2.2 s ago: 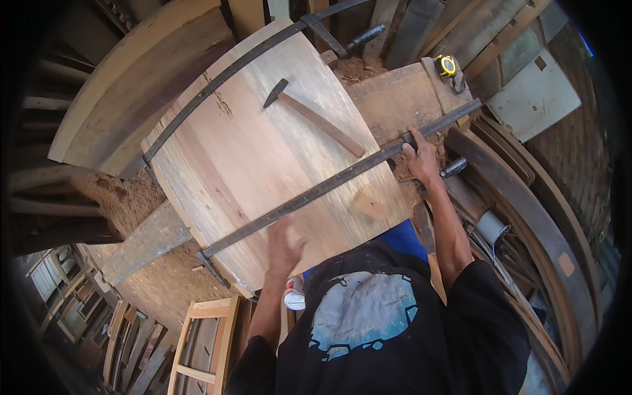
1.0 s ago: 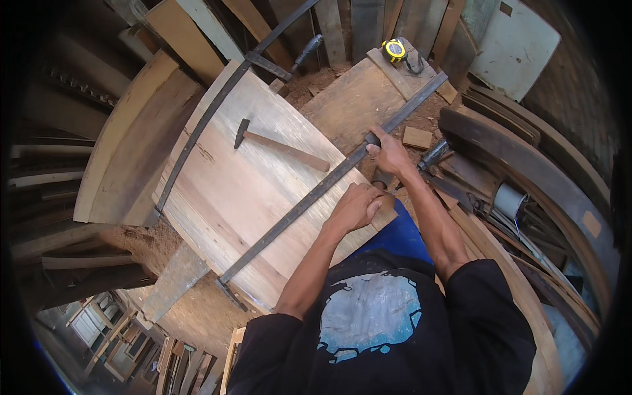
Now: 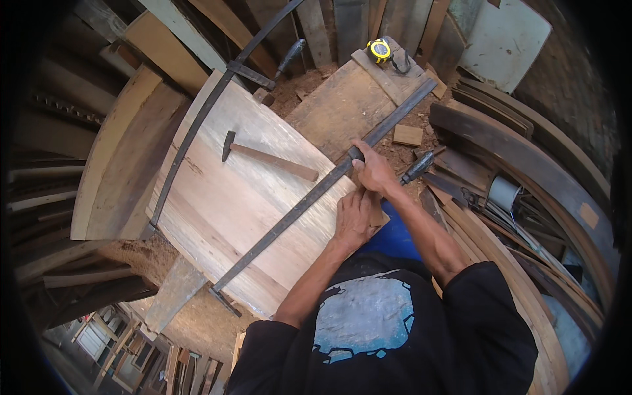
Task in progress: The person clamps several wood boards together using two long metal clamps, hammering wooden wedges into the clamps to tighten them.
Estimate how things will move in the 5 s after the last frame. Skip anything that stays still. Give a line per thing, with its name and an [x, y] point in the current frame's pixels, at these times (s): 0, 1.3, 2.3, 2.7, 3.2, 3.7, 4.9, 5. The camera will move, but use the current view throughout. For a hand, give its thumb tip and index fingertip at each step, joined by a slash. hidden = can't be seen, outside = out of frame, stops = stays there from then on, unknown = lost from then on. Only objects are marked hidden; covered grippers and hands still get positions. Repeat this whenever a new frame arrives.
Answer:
long metal bar clamp: [328, 181] [327, 175] [328, 172] [326, 173] [323, 178] [309, 200] [325, 189] [322, 190]
small wooden block: [376, 210] [380, 201] [381, 196] [377, 199] [377, 204] [366, 195] stops
left hand: [379, 223]/[371, 191] [383, 216]/[366, 185] [386, 212]/[368, 180] [382, 211]/[358, 179] [383, 214]/[358, 179] [222, 291]/[220, 292] [229, 298]/[234, 301] [226, 299]/[235, 301]
right hand: [357, 162]/[356, 142] [354, 157]/[349, 140] [355, 153]/[350, 136] [356, 157]/[350, 136] [355, 158]/[352, 136] [358, 153]/[360, 133] [354, 155]/[361, 130] [372, 146]/[384, 122]

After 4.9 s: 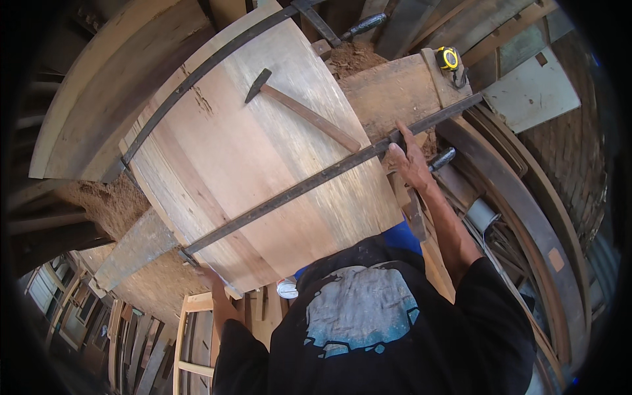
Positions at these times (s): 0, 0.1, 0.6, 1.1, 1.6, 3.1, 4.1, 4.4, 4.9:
long metal bar clamp: [341, 167] [339, 168] [332, 173] [317, 182] [317, 158] [319, 157] [292, 174] [312, 165] [319, 160]
small wooden block: [399, 190] [399, 190] [399, 190] [399, 190] [399, 190] [393, 183] [388, 180] stops
left hand: [196, 266]/[200, 269] [194, 267]/[201, 270] [198, 266]/[203, 269] [199, 267]/[204, 268] [187, 255]/[193, 253] [184, 252]/[190, 253] [188, 251]/[192, 250] [188, 252]/[192, 251] [182, 252]/[185, 253]
right hand: [396, 144]/[406, 122] [415, 142]/[430, 123] [446, 150]/[445, 151] [392, 145]/[407, 120] [388, 126]/[397, 104] [383, 197]/[390, 207] [393, 132]/[394, 113] [387, 134]/[392, 115] [449, 140]/[462, 137]

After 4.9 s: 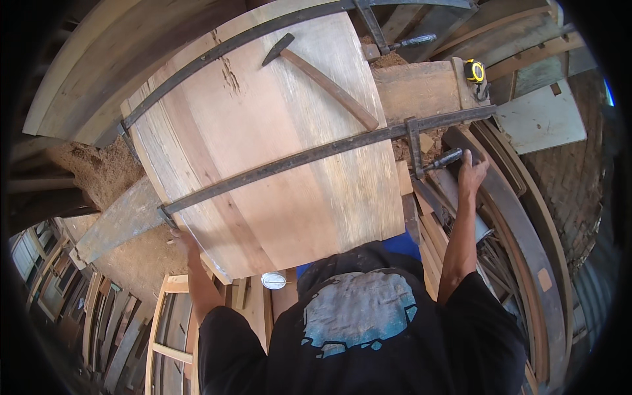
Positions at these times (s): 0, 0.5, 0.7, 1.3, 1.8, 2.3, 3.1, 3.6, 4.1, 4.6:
long metal bar clamp: [334, 148] [337, 146] [332, 147] [302, 158] [311, 154] [337, 145] [339, 145] [341, 144] stops
right hand: [462, 148]/[475, 147] [452, 137]/[447, 142] [452, 142]/[448, 144] [457, 145]/[451, 145] [455, 137]/[449, 145] [454, 149]/[440, 146] [424, 175]/[425, 180] [447, 139]/[445, 147] [448, 152]/[449, 153] [452, 154]/[451, 154]

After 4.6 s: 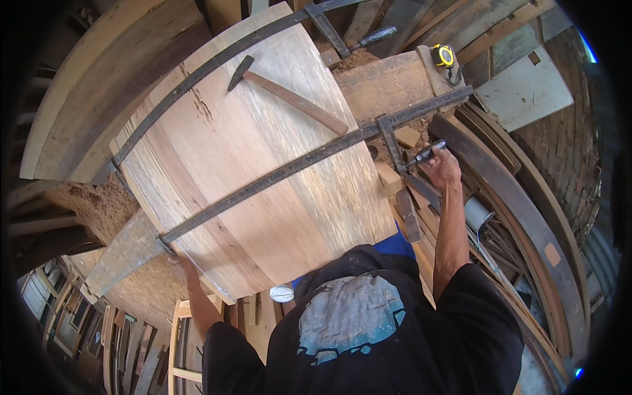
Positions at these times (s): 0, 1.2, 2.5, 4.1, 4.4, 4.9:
long metal bar clamp: [323, 152] [325, 152] [341, 138] [341, 138] [339, 140] [333, 142]
small wooden block: [388, 180] [388, 180] [374, 175] [373, 180] stops
left hand: [169, 255]/[176, 261] [168, 255]/[173, 261] [380, 181]/[373, 167] [373, 175]/[365, 162] stops
right hand: [434, 145]/[434, 145] [444, 146]/[438, 139] [373, 188]/[370, 175] [371, 186]/[369, 180] [440, 144]/[428, 139] [431, 126]/[425, 132]

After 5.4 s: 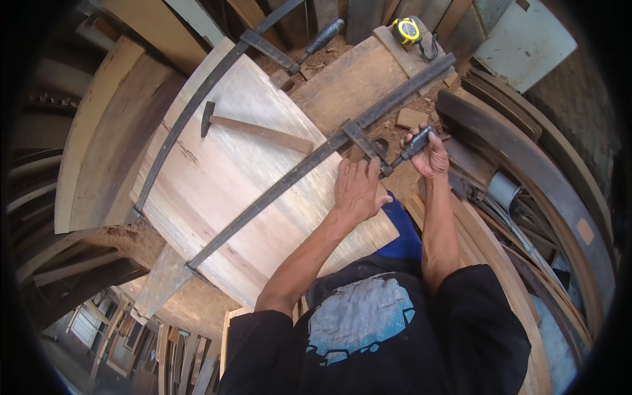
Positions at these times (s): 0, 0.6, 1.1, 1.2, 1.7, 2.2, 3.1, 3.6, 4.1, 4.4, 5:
long metal bar clamp: [321, 154] [307, 171] [290, 182] [302, 172] [309, 164] [313, 161] [325, 153] [325, 152] [322, 154] [323, 153] [310, 163]
small wooden block: [381, 191] [382, 180] [382, 180] [382, 180] [382, 180] [382, 180] [374, 177] [371, 175] [368, 177] [370, 177] [370, 182]
left hand: [390, 198]/[376, 162] [208, 281]/[209, 282] [211, 275]/[209, 275] [207, 273]/[212, 274] [201, 275]/[205, 276] [202, 275]/[210, 278] [210, 280]/[215, 283] [210, 274]/[215, 278] [205, 276]/[211, 280] stops
right hand: [430, 126]/[421, 125] [425, 116]/[423, 125] [426, 118]/[425, 127] [429, 124]/[425, 129] [423, 119]/[421, 126] [420, 128]/[418, 128] [366, 178]/[384, 170] [368, 176]/[376, 174] [366, 183]/[371, 174] [377, 178]/[378, 170] [418, 114]/[412, 121]

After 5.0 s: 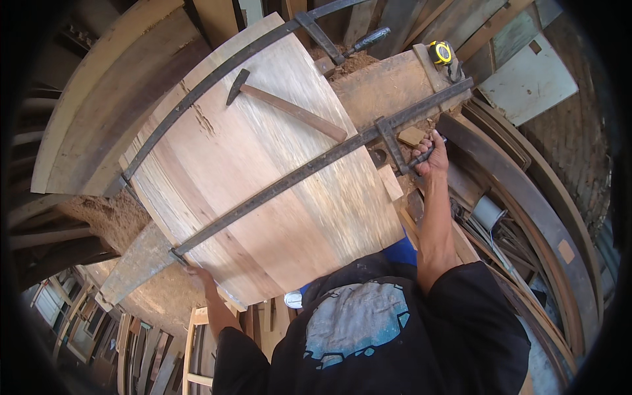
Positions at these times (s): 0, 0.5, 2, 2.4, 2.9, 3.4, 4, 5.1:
long metal bar clamp: [328, 157] [333, 156] [353, 134] [350, 128] [350, 128] [362, 131] stops
left hand: [185, 264]/[192, 269] [184, 267]/[193, 273] [252, 227]/[225, 218] [387, 204]/[382, 162] [385, 193]/[382, 165] [388, 205]/[376, 166] [381, 196]/[377, 176] [376, 184]/[368, 164]
right hand: [436, 129]/[430, 135] [442, 137]/[429, 134] [416, 168]/[396, 160] [395, 199]/[376, 192] [379, 195]/[384, 194] [432, 142]/[420, 135] [412, 154]/[404, 148] [371, 189]/[366, 179]

